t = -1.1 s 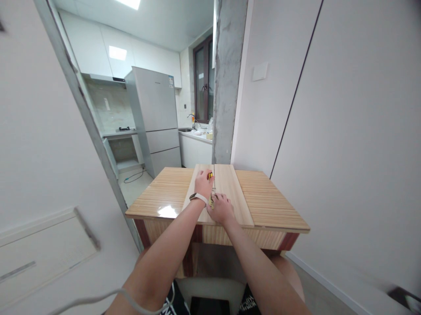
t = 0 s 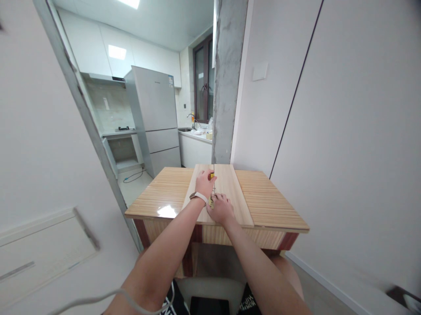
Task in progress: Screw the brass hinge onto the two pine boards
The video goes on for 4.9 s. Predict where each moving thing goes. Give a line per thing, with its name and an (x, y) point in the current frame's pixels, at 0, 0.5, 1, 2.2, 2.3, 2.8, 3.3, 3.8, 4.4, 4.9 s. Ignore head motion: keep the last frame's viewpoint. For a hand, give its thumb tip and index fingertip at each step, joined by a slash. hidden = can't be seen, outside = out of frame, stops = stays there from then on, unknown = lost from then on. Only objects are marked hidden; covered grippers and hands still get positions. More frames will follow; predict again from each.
left hand: (215, 178)/(214, 173) (214, 178)/(216, 172) (215, 178)/(214, 173) (216, 178)/(215, 174) (215, 178)/(214, 174) (215, 177)/(212, 175) (216, 180)/(215, 179) (216, 208)/(210, 196) stops
right hand: (208, 204)/(211, 197) (207, 204)/(212, 196) (208, 205)/(211, 198) (208, 204)/(212, 197) (208, 204)/(212, 197) (208, 203)/(212, 196) (214, 179)/(211, 177) (211, 181)/(211, 180) stops

